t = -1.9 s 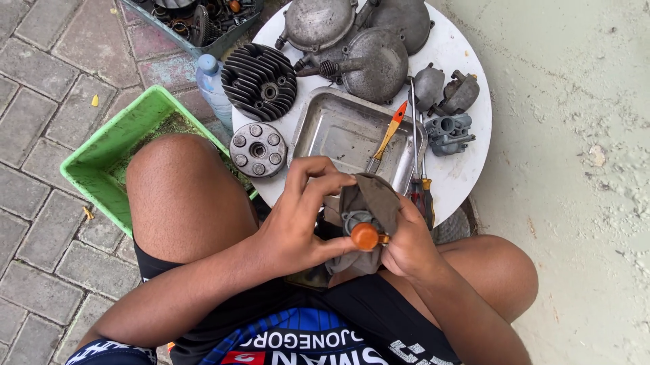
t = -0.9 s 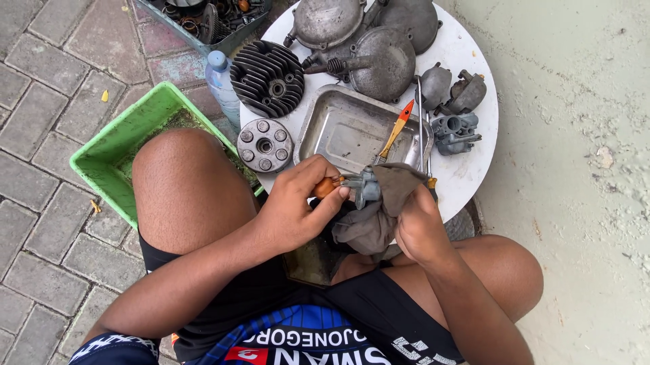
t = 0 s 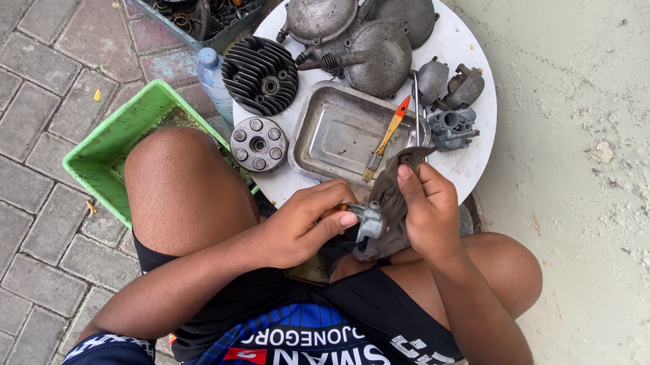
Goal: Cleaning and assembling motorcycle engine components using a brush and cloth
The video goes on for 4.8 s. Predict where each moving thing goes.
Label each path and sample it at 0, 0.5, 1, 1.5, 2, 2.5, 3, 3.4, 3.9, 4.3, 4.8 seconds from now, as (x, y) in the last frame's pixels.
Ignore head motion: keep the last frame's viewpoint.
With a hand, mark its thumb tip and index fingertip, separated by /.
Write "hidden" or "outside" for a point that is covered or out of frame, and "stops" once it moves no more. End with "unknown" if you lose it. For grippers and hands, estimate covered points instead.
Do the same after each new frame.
carburetor top with orange float: (364, 217) (349, 184) (351, 176) (346, 173) (314, 198) (346, 187) (338, 177) (339, 177) (335, 183) (319, 171) (341, 183)
gray-brown cloth: (391, 203) (371, 221) (371, 199) (373, 196) (344, 188) (370, 207) (371, 206) (370, 205) (361, 204) (354, 193) (359, 201)
left hand: (355, 213)/(348, 221) (338, 187)/(337, 188) (333, 174)/(340, 191) (337, 183)/(334, 212) (329, 181)/(314, 206) (338, 205)/(340, 174) (348, 192)/(338, 185) (343, 186)/(343, 180) (338, 194)/(349, 195) (323, 174)/(322, 180) (347, 202)/(332, 189)
right hand: (404, 172)/(399, 195) (368, 195)/(372, 218) (351, 196)/(355, 173) (357, 183)/(382, 197) (340, 197)/(346, 192) (357, 204)/(392, 199) (361, 193)/(372, 197) (359, 193)/(375, 201) (362, 207)/(359, 191) (350, 205)/(345, 192) (376, 189)/(352, 197)

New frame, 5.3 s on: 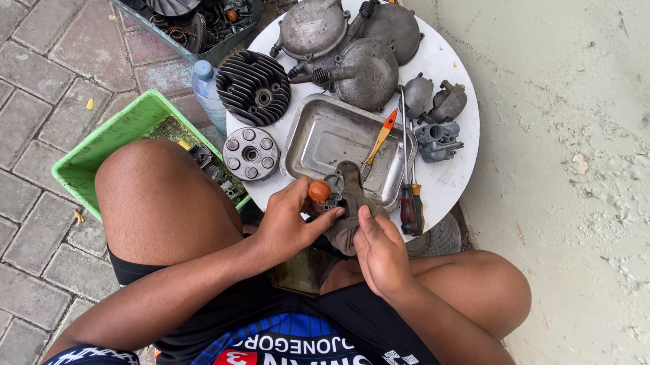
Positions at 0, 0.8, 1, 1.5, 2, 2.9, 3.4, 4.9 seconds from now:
carburetor top with orange float: (328, 191) (349, 257) (352, 265) (302, 189) (298, 184) (310, 181) (319, 197) (333, 201)
gray-brown cloth: (350, 208) (375, 210) (378, 213) (358, 216) (345, 216) (335, 200) (369, 199) (379, 207)
left hand: (336, 211)/(319, 199) (352, 247)/(339, 237) (354, 256)/(341, 245) (300, 180)/(308, 183) (298, 173)/(314, 175) (331, 203)/(327, 187) (333, 214)/(337, 186) (327, 218)/(318, 190)
right hand: (367, 210)/(343, 215) (339, 189)/(338, 224) (339, 184)/(322, 193) (376, 189)/(360, 185) (311, 245)/(320, 248) (337, 222)/(318, 219) (395, 220)/(380, 205) (414, 158)/(380, 180)

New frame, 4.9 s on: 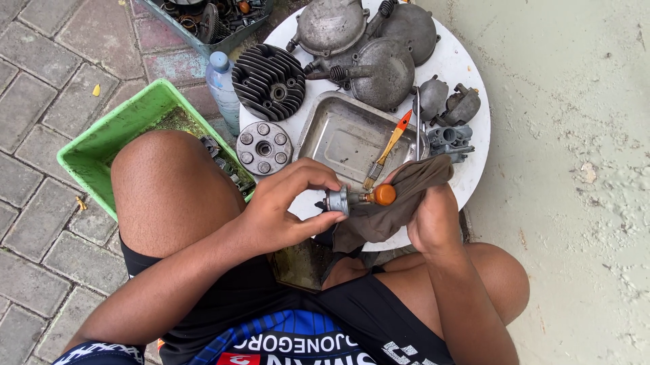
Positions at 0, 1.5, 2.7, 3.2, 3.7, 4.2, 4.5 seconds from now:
carburetor top with orange float: (353, 199) (344, 202) (348, 215) (339, 212) (294, 214) (174, 215) (91, 216)
gray-brown cloth: (391, 206) (372, 212) (374, 233) (356, 246) stops
left hand: (346, 215)/(339, 187) (355, 218)/(359, 179) (354, 228)/(358, 199) (333, 223)/(331, 193) (285, 232)/(290, 183) (175, 240)/(155, 174) (102, 237)/(77, 179)
right hand: (430, 159)/(394, 179) (376, 184)/(369, 194) (389, 231)/(389, 232) (358, 281)/(359, 178) (313, 228)/(323, 177) (192, 228)/(184, 190) (129, 223)/(98, 197)

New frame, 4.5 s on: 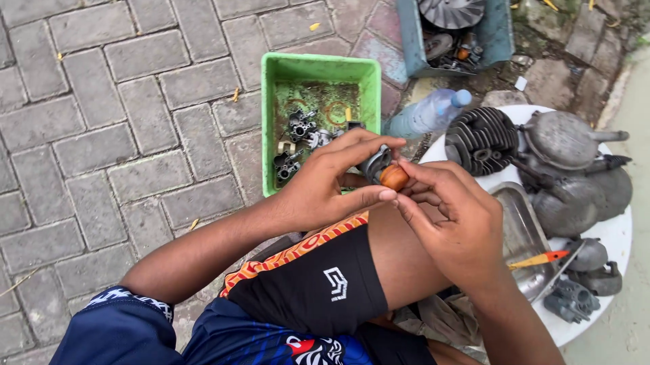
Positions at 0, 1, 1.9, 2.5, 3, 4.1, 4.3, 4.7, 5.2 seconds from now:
carburetor top with orange float: (384, 169) (332, 112) (329, 123) hidden hidden hidden hidden hidden hidden
round metal clutch cover with lever: (564, 206) (564, 206) (564, 206) (564, 206) (564, 206) (574, 199) (569, 195) (592, 193) (602, 256)
left hand: (392, 195)/(399, 137) (340, 117)/(342, 111) (335, 128)/(327, 117) (344, 111)/(342, 97) (477, 149)/(491, 134) (539, 189)/(543, 163) (537, 187)/(538, 164) (555, 183)/(559, 164) (551, 218)/(532, 236)
right hand: (399, 193)/(406, 163) (413, 163)/(410, 139) (437, 167)/(433, 147) (477, 190)/(470, 175) (503, 261)/(504, 246) (497, 290)/(504, 270) (499, 290)/(504, 270) (541, 276)/(556, 256) (637, 294)/outside

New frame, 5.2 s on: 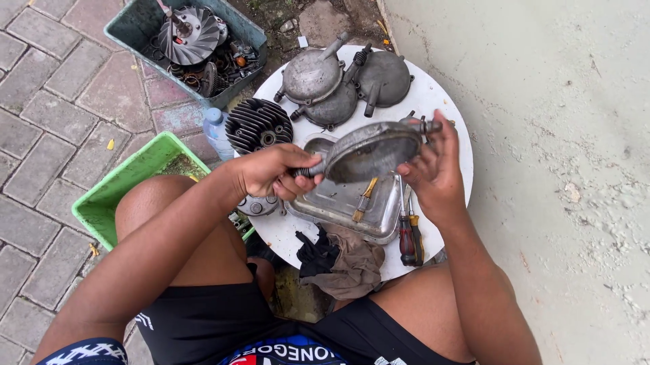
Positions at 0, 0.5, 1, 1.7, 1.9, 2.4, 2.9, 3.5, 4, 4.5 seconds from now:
round metal clutch cover with lever: (373, 153) (365, 180) (349, 175) (247, 158) (223, 157) (173, 137) (160, 140) (190, 154) (289, 167) (320, 170)
plastic bottle with blue cap: (217, 134) (217, 134) (217, 134) (217, 134) (217, 134) hidden hidden (296, 133) (390, 167) (394, 173)
left hand: (318, 159)/(318, 183) (324, 198)/(340, 180) (321, 185)/(328, 186) (219, 184)/(232, 180) (199, 185)/(211, 181) (155, 174)/(171, 164) (147, 179)/(161, 170) (179, 188)/(180, 192) (269, 194)/(270, 190) (298, 194)/(301, 188)
right hand: (396, 168)/(435, 114) (384, 179)/(382, 170) (373, 172)/(371, 173) (231, 128)/(230, 102) (225, 125)/(225, 104) (189, 126)/(184, 122) (204, 116)/(185, 103) (296, 101)/(301, 83) (409, 134)/(408, 120) (394, 168)/(410, 133)

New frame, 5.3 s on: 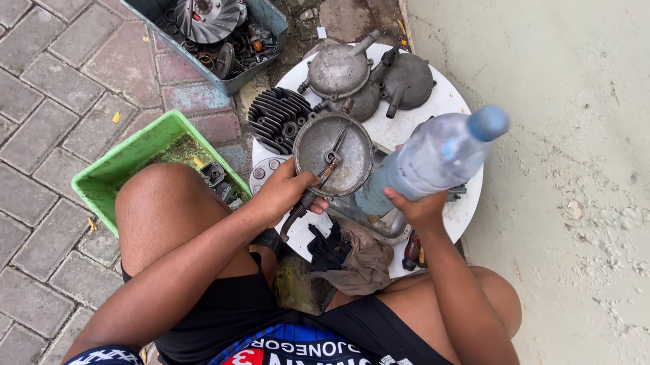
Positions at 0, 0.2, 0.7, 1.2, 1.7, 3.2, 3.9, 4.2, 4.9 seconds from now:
round metal clutch cover with lever: (333, 154) (340, 161) (356, 170) (357, 171) (351, 157) (368, 172) (359, 165) (354, 157) (350, 157)
plastic bottle with blue cap: (427, 162) (476, 168) (439, 278) (429, 284) (412, 292) (412, 290) (435, 280) (402, 292) (418, 278)
left hand: (316, 179)/(322, 169) (321, 181)/(327, 173) (336, 168)/(323, 163) (342, 173)/(327, 160) (346, 173)/(332, 154) (334, 180)/(354, 162) (337, 173)/(338, 160) (336, 163)/(337, 165) (334, 162)/(330, 161)
right hand: (382, 191)/(419, 157) (417, 232)/(450, 165) (420, 299)/(427, 258) (406, 295)/(415, 264) (403, 316)/(415, 277) (408, 312)/(405, 288) (426, 294)/(425, 282) (398, 318)/(395, 290) (411, 295)/(409, 268)

